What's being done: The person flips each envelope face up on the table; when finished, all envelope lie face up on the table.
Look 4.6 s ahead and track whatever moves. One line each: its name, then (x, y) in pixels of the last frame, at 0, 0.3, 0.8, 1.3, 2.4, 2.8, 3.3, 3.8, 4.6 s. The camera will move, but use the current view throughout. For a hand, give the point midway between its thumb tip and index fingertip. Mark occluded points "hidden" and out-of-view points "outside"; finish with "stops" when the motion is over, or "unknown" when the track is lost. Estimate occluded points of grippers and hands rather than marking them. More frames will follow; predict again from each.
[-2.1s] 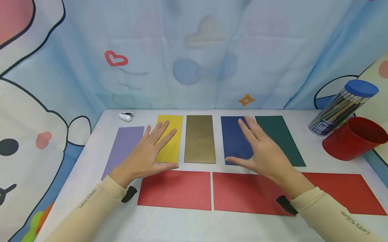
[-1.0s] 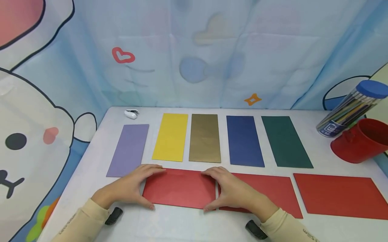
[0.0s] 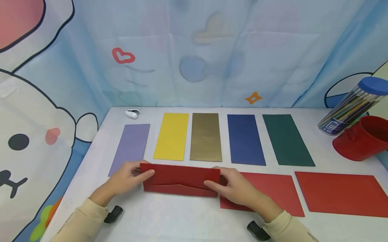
red envelope: (259, 193) (259, 193) (259, 193) (259, 193) (259, 193) (259, 193) (259, 193) (259, 193) (259, 184)
left hand: (168, 171) (165, 163) (166, 166) (168, 168) (198, 168) (227, 180) (237, 185) (235, 190) (238, 180)
right hand: (215, 179) (217, 168) (217, 169) (217, 172) (250, 180) (281, 186) (288, 191) (289, 194) (299, 185)

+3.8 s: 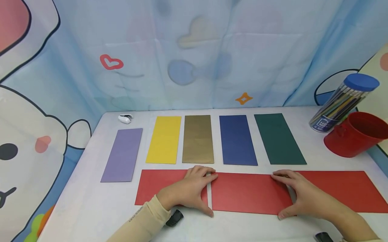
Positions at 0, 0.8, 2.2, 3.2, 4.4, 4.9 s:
red envelope: (251, 193) (250, 184) (249, 188) stops
left hand: (227, 191) (228, 181) (227, 175) (232, 175) (294, 192) (314, 199)
right hand: (281, 193) (290, 184) (281, 174) (283, 176) (343, 182) (356, 184)

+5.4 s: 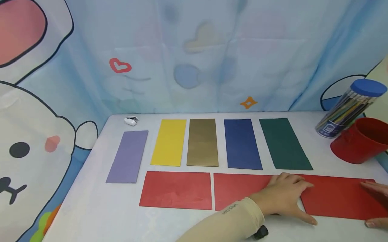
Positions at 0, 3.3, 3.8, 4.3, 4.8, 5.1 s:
red envelope: (343, 197) (345, 203) (345, 202) (330, 196) stops
left hand: (323, 201) (309, 190) (310, 190) (283, 177) (218, 159) (189, 156)

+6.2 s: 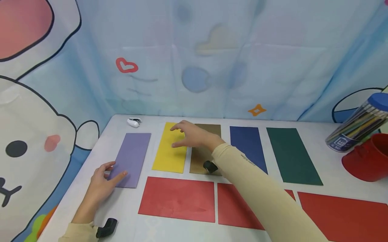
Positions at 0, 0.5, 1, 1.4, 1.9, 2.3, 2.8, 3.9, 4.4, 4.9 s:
purple envelope: (130, 159) (130, 159) (130, 161) (130, 161) (129, 161) (123, 152) (126, 158) (127, 165) stops
left hand: (134, 166) (133, 170) (132, 173) (131, 175) (131, 174) (127, 165) (135, 176) (138, 177) stops
right hand: (183, 138) (164, 141) (159, 140) (159, 142) (159, 142) (153, 125) (154, 138) (156, 145) stops

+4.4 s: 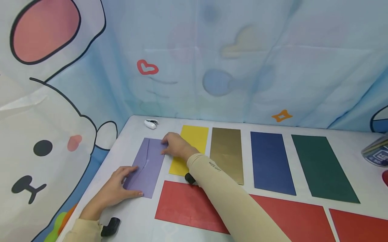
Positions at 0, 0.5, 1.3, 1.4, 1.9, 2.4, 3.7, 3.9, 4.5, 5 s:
left hand: (154, 177) (155, 178) (161, 174) (168, 169) (189, 162) (190, 163) (190, 165) (189, 164) (192, 169) (190, 169)
right hand: (173, 147) (173, 147) (175, 144) (181, 141) (208, 132) (213, 134) stops

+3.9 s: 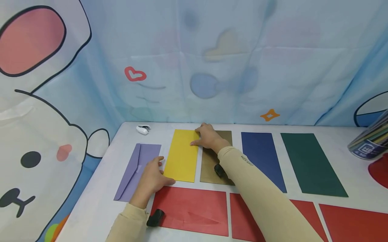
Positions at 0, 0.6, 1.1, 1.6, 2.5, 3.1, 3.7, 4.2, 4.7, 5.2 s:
yellow envelope: (182, 155) (183, 156) (183, 154) (179, 144) (174, 146) (178, 152) (180, 154) stops
left hand: (181, 167) (184, 172) (183, 172) (175, 153) (169, 154) (175, 166) (179, 171) (195, 165) (217, 169) (223, 173)
right hand: (204, 137) (204, 137) (204, 136) (201, 126) (196, 125) (192, 129) (191, 135) (199, 133) (233, 138) (237, 141)

